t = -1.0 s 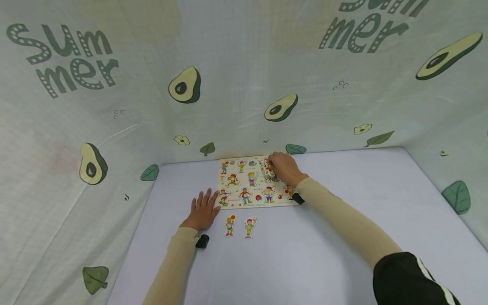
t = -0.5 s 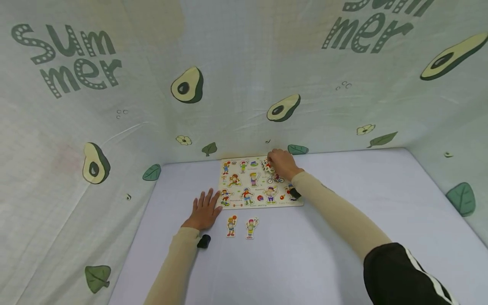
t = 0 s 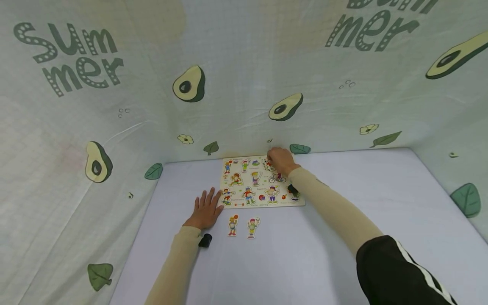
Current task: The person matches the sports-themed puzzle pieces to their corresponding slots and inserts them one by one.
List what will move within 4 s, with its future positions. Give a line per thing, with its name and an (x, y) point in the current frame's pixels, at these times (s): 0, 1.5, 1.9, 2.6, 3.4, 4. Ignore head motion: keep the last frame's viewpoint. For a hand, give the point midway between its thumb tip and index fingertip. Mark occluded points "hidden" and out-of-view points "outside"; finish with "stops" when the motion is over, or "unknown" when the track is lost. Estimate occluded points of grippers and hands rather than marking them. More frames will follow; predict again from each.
right hand: (271, 162) (267, 163) (261, 180) (253, 221) (250, 235) (252, 232)

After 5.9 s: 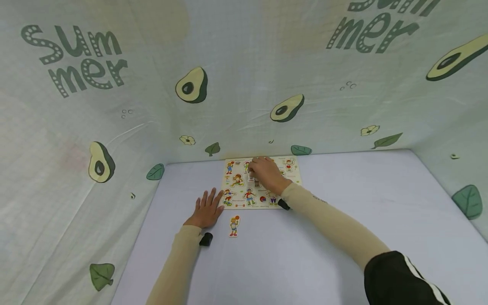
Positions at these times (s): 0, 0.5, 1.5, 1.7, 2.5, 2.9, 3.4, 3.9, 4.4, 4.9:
right hand: (250, 175) (250, 169) (249, 166) (249, 166) (246, 166) (244, 169) (238, 193) (233, 223) (232, 233) (233, 229)

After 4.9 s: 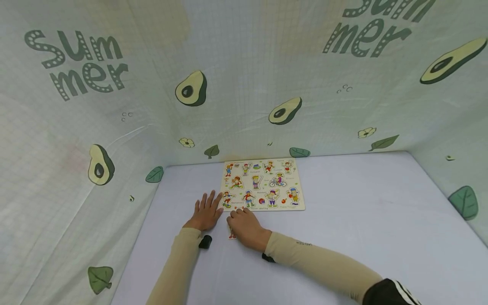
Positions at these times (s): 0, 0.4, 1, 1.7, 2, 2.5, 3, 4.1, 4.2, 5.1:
basketball player puzzle piece: (232, 230) (233, 229) (237, 204) (237, 178) (236, 173) (235, 172) (230, 169) stops
right hand: (232, 230) (235, 227) (237, 205) (237, 181) (236, 176) (235, 171) (232, 170) (229, 168) (229, 168) (234, 169)

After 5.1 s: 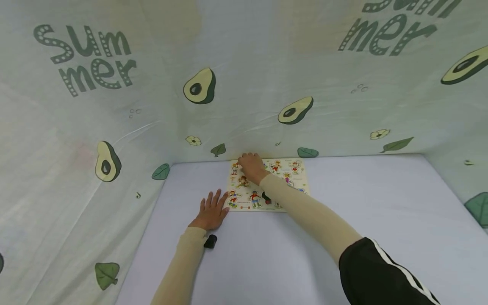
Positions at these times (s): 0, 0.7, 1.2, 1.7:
right hand: (241, 168) (264, 179) (293, 182) (324, 187)

